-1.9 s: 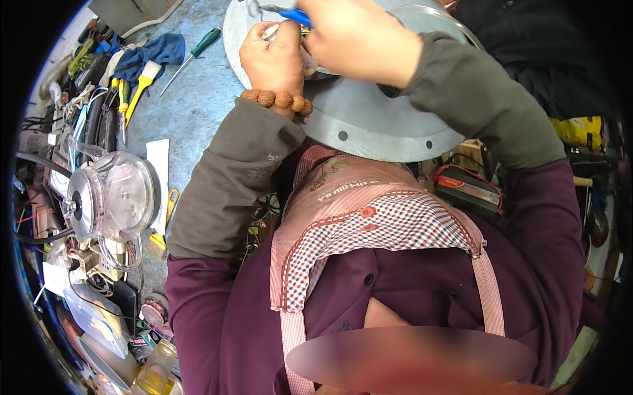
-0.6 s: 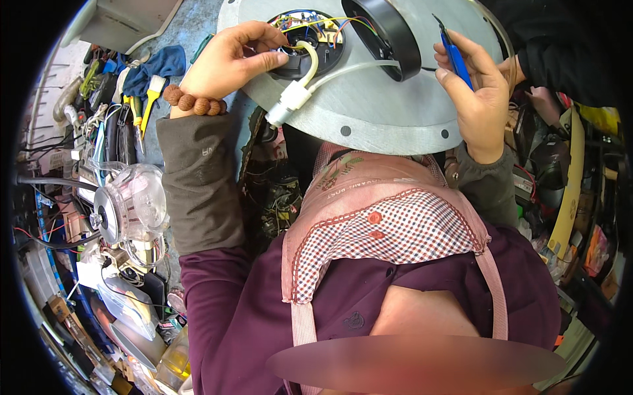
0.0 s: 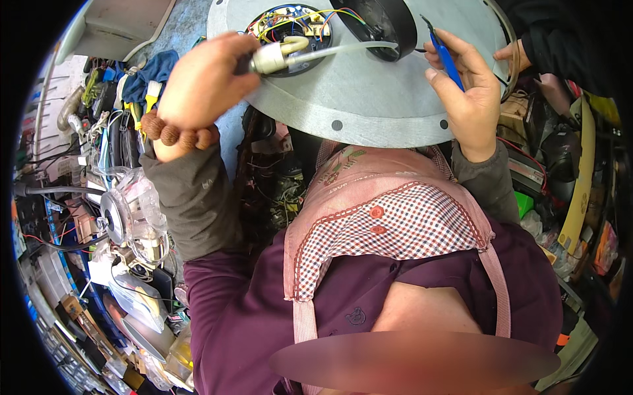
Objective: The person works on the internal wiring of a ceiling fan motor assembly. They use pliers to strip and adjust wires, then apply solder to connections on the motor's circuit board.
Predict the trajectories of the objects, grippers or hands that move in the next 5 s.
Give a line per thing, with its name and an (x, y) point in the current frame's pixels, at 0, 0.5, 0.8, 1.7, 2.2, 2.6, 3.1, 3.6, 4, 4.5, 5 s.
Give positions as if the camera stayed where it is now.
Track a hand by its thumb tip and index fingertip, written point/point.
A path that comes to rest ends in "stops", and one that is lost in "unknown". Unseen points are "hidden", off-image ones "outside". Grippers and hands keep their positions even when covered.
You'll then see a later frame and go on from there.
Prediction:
blue-handled cutting pliers: (444, 55) (457, 26) outside (231, 15) (170, 54) (170, 47) (170, 47) (170, 47) (166, 57) (184, 7) (212, 17)
small white and silver pump: (268, 59) (274, 53) (276, 54) (283, 57) (277, 58) (271, 60) stops
thin blue wire: hidden hidden hidden hidden hidden hidden (243, 57) (231, 38) (233, 20) (235, 17) (228, 21)
left hand: (252, 72)/(258, 43) (263, 67)/(267, 42) (257, 76)/(262, 49) (268, 61)/(273, 37) (296, 78)/(302, 67) (220, 36)/(215, 19) (234, 72)/(239, 54) (202, 32)/(206, 29) (226, 24)/(235, 16) (226, 26)/(233, 20) (225, 27)/(232, 24)
right hand: (426, 70)/(428, 30) (449, 39)/(448, 9) outside outside (153, 55)/(148, 39) (142, 11)/(138, 3) (429, 92)/(414, 79) outside (178, 41)/(180, 29) (159, 24)/(162, 14) (230, 6)/(233, 5)

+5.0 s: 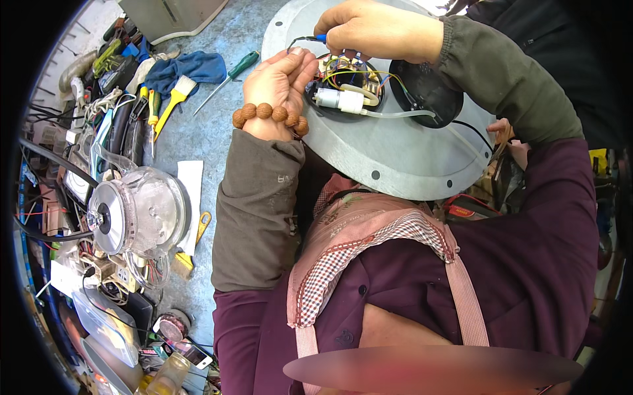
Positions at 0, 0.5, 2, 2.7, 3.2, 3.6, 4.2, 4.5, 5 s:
blue-handled cutting pliers: (320, 39) (312, 48) (276, 32) (310, 45) (305, 45) (308, 44) (301, 51) (282, 16) (245, 29)
thin blue wire: (292, 46) (289, 45) (276, 54) (280, 43) (279, 43) (284, 41) (292, 61) (296, 71) hidden
left hand: (292, 51)/(290, 51) (286, 51)/(289, 49) (273, 53)/(274, 52) (273, 45)/(279, 45) (273, 45)/(278, 45) (278, 43)/(284, 43) (283, 47)/(289, 54) (297, 47)/(303, 55) (259, 50)/(266, 54)
right hand: (337, 38)/(326, 36) (317, 38)/(292, 39) (278, 37)/(277, 26) (319, 57)/(304, 40) (316, 57)/(302, 42) (315, 55)/(310, 48) (310, 73)/(302, 63) (309, 21)/(315, 15) (243, 24)/(244, 16)

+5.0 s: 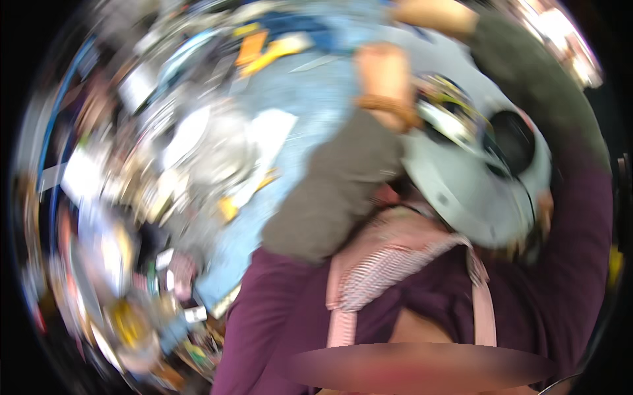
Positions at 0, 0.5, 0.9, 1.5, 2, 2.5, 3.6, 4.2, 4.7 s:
blue-handled cutting pliers: (387, 20) (353, 17) (353, 17) (353, 17) (353, 17) (353, 17) hidden hidden hidden
clear plastic parts box: (109, 253) (109, 253) (109, 253) (107, 219) (104, 197) (84, 211) (357, 13) (385, 29) (389, 32)
clear lid with blue seal: (104, 251) (104, 251) (104, 251) (101, 215) (99, 195) (79, 207) (354, 3) (385, 22) (389, 23)
yellow cloth: hidden (110, 246) hidden hidden hidden hidden (343, 16) (380, 44) (377, 45)
left hand: (393, 45)/(395, 51) (368, 25)/(369, 22) (325, 14)/(321, 1) (105, 232)/(120, 233) (139, 218)/(122, 223) (73, 210)/(94, 210) outside/(319, 9) (368, 23)/(357, 38) (363, 31)/(355, 44)
right hand: (393, 16)/(394, 8) (458, 50)/(438, 27) (508, 287)/(515, 281) (469, 275)/(468, 273) (469, 272)/(465, 269) (466, 272)/(462, 268) (462, 272)/(458, 265) (457, 230)/(449, 221) (506, 233)/(502, 222)

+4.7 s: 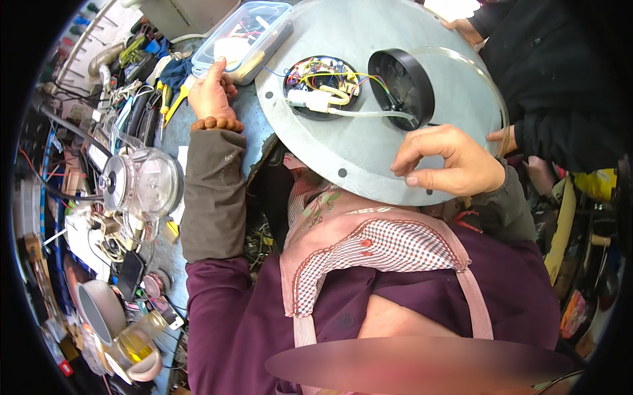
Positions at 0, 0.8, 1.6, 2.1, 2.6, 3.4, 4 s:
clear plastic parts box: (245, 46) (254, 47) (240, 52) (237, 52) (233, 53) (223, 65) (225, 66)
clear lid with blue seal: (242, 39) (250, 44) (245, 42) (153, 83) (152, 90) stops
yellow cloth: (244, 61) (247, 62) (249, 57) (250, 60) (250, 63) (228, 84) (234, 92)
left hand: (221, 59)/(221, 72) (219, 50)/(223, 47) (203, 52)/(198, 60) (132, 88)/(120, 95) (220, 59)/(209, 45) (194, 71)/(209, 61) (230, 68)/(221, 70)
right hand: (411, 182)/(400, 171) (313, 13)/(310, 16) (257, 12)/(260, 13) (250, 20)/(246, 19) (247, 33)/(244, 36) (244, 35)/(243, 33) (246, 45)/(242, 44)

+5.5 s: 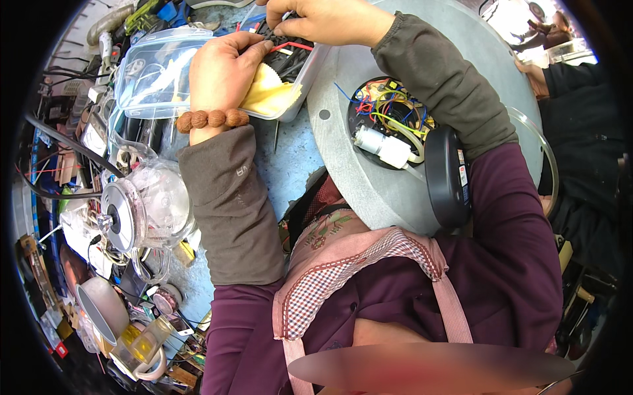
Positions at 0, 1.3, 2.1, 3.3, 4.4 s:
right hand: (282, 27)/(281, 22) (297, 29)/(292, 29) (278, 22)/(280, 13) (293, 30)/(300, 22) (297, 30)/(295, 29)

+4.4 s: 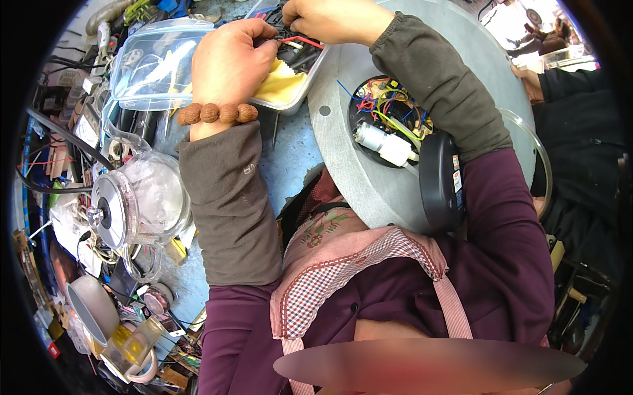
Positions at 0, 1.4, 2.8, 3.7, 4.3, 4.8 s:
yellow cloth: (280, 84) (279, 84) (274, 95) (266, 102) (262, 104) (261, 105)
left hand: (273, 40)/(268, 31) (272, 40)/(270, 31) (268, 47)/(280, 36) (286, 58)/(274, 61) (270, 62)/(269, 53) (270, 57)/(274, 42)
right hand: (300, 25)/(298, 24) (296, 19)/(301, 13) (292, 13)/(277, 14) (299, 25)/(286, 25) (299, 24)/(279, 14) (293, 27)/(282, 27)

